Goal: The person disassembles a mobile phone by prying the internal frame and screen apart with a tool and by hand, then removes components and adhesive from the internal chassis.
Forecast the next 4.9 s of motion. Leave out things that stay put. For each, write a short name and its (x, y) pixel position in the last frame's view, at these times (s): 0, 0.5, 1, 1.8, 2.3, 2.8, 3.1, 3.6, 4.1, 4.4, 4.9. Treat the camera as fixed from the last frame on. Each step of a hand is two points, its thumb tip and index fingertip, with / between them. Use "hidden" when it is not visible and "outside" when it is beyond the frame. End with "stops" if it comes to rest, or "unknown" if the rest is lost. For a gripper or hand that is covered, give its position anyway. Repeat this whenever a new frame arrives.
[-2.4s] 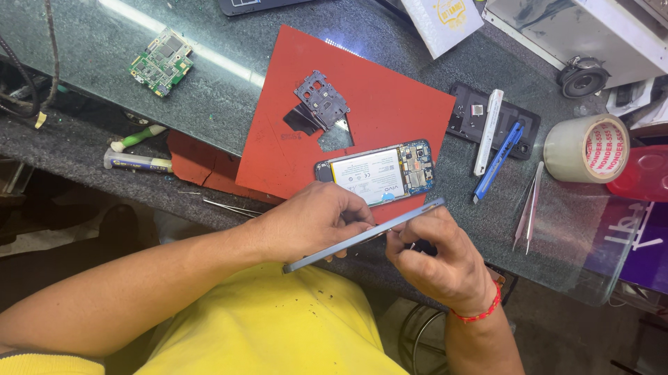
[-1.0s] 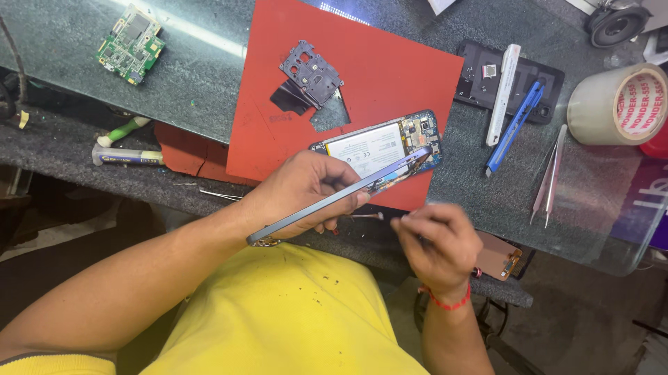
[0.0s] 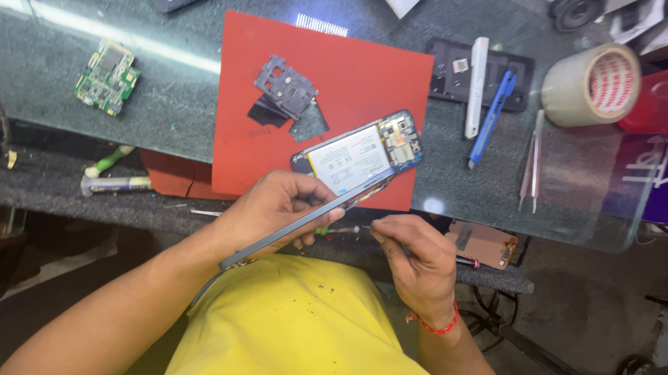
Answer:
blue-grey phone frame: (311, 219) (315, 221) (324, 233) (322, 226) (307, 203) (306, 206) (307, 206) (311, 213) (315, 214) (312, 206) (306, 197)
small dark side button strip: (364, 227) (380, 217) (376, 216) (376, 212) (368, 211) (381, 212) (374, 210) (373, 206) (366, 210) (362, 210) hidden
left hand: (336, 215)/(338, 215) (344, 219)/(343, 223) (340, 223)/(344, 224) (348, 216)/(353, 216) (348, 208)/(349, 212) (346, 207)/(348, 211) (346, 208)/(350, 209) (349, 210)/(353, 211) (352, 209)/(355, 212) (350, 210)/(356, 214) (346, 202)/(352, 206)
right hand: (379, 237)/(378, 228) (392, 222)/(398, 215) (387, 222)/(393, 214) (376, 217)/(386, 223) (365, 217)/(372, 224) (386, 219)/(393, 216) (383, 219)/(391, 213) (372, 215)/(377, 213) (351, 214)/(368, 228) (347, 209)/(363, 225) (367, 219)/(375, 208)

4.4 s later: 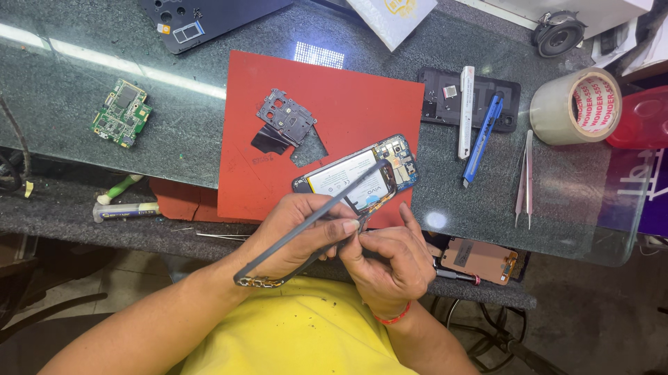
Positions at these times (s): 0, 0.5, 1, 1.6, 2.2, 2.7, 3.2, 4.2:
blue-grey phone frame: (314, 224) (309, 215) (323, 231) (328, 238) (329, 241) (350, 270) (339, 253) (353, 264)
small dark side button strip: (362, 226) hidden hidden (375, 230) (376, 227) hidden hidden hidden
left hand: (351, 226)/(357, 230) (347, 219)/(353, 223) (357, 232)/(361, 236) (360, 231)/(361, 231) (349, 237)/(355, 233) (345, 249)/(347, 243) (346, 240)/(352, 238) (350, 243)/(357, 234)
right hand: (348, 226)/(364, 240) (368, 235)/(375, 224) (366, 238)/(367, 232) (391, 232)/(388, 224) (394, 232)/(385, 223) (379, 232)/(374, 233) (379, 236)/(373, 228) (378, 234)/(376, 228)

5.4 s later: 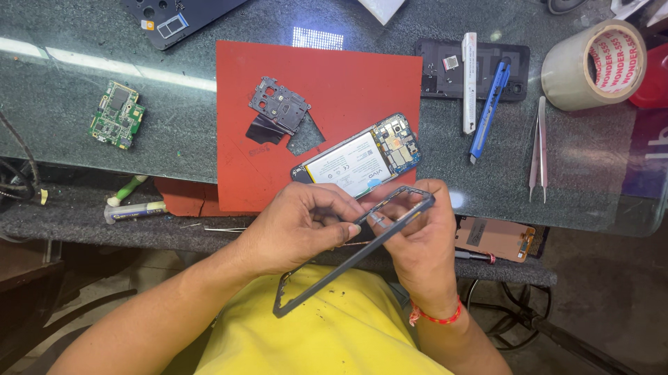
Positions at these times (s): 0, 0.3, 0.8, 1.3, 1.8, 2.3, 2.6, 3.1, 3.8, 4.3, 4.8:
blue-grey phone frame: (353, 250) (336, 250) (330, 250) (324, 248) (338, 256) (332, 253) (334, 255) (342, 262) (332, 255) (340, 263) (332, 250)
left hand: (355, 230)/(361, 226) (353, 228)/(357, 228) (349, 231)/(354, 230) (351, 229)/(355, 227) (353, 231)/(354, 232) stops
right hand: (373, 219)/(402, 189) (375, 220)/(406, 200) (385, 219)/(405, 199) (375, 220)/(409, 210) (374, 225)/(404, 211) (376, 229)/(403, 212) (368, 231)/(387, 205) (373, 230)/(381, 217) (377, 223)/(378, 211) (379, 231)/(382, 218) (382, 222)/(379, 209)

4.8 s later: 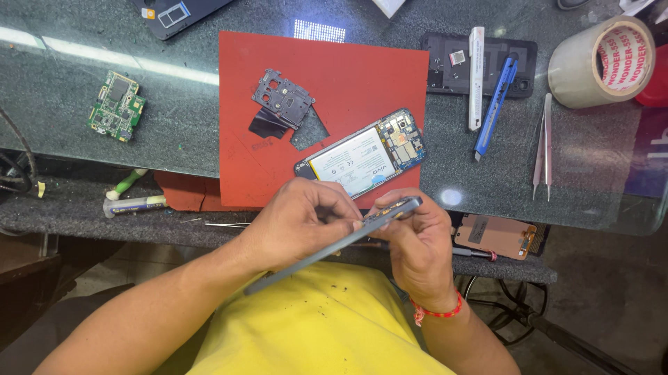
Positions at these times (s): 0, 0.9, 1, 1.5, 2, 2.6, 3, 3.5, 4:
blue-grey phone frame: (334, 245) (342, 254) (344, 256) (313, 245) (308, 241) (320, 244) (323, 247) stops
metal tweezers: (544, 147) (544, 147) (544, 147) (544, 147) (567, 148) (593, 149) (495, 249) (450, 266) (441, 267)
left hand: (355, 228)/(357, 230) (355, 229)/(357, 233) (355, 230)/(356, 233) (343, 221)/(350, 223) (338, 218)/(343, 221) (344, 219)/(352, 220) (344, 223)/(350, 226) stops
right hand: (385, 218)/(382, 205) (380, 225)/(384, 210) (379, 226)/(384, 211) (500, 130)/(522, 119) (490, 103)/(505, 98) (578, 167)/(582, 160) (439, 243)/(466, 227) (408, 246)/(429, 237) (400, 245)/(423, 237)

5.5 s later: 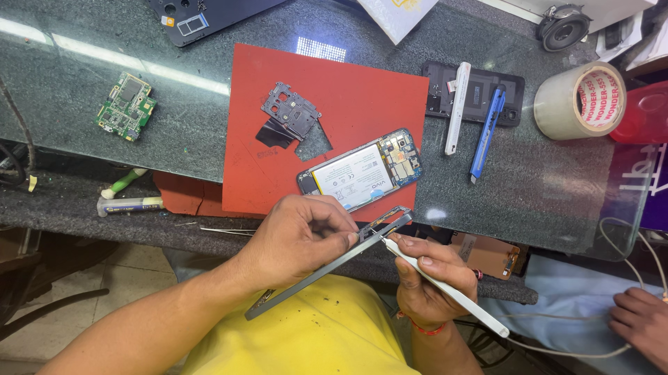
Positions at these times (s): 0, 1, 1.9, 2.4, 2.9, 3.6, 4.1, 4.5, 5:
blue-grey phone frame: (330, 264) (331, 264) (330, 267) (336, 269) (323, 259) (321, 266) (328, 270) (341, 277) (322, 262)
metal tweezers: (441, 284) (440, 285) (445, 275) (430, 228) (439, 262) (450, 284) (434, 288) (431, 288) (439, 264)
right hand: (402, 260)/(428, 257) (401, 261)/(426, 258) (413, 260)/(433, 256) (403, 236)/(395, 229) (425, 254)/(431, 247) (412, 260)/(430, 253) (395, 256)/(411, 255) (393, 253)/(411, 257) (413, 250)/(424, 243)

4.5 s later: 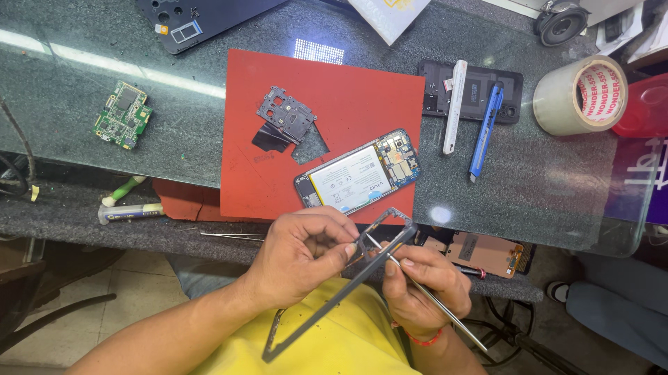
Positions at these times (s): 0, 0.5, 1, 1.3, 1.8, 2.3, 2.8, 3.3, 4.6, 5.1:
blue-grey phone frame: (338, 283) (320, 269) (324, 271) (325, 272) (328, 272) (329, 267) (319, 254) (328, 258) (369, 265) (364, 262)
metal tweezers: (428, 294) (436, 269) (435, 278) (433, 277) (427, 275) (442, 261) (443, 273) (401, 263) (381, 279) (381, 279)
left hand: (348, 251)/(351, 250) (347, 240)/(350, 239) (346, 240)/(351, 240) (346, 240)/(351, 240) (348, 241)/(351, 240) (352, 234)/(354, 235) (345, 228)/(350, 230) (354, 234)/(357, 233) (357, 245)/(355, 247) (354, 244)/(353, 246)
right hand: (391, 259)/(408, 263) (410, 255)/(421, 248) (399, 254)/(413, 251) (395, 252)/(410, 250) (394, 253)/(408, 251) (415, 245)/(428, 239) (406, 256)/(419, 250) (398, 289)/(411, 274) (376, 236)/(401, 202) (382, 235)/(407, 196)

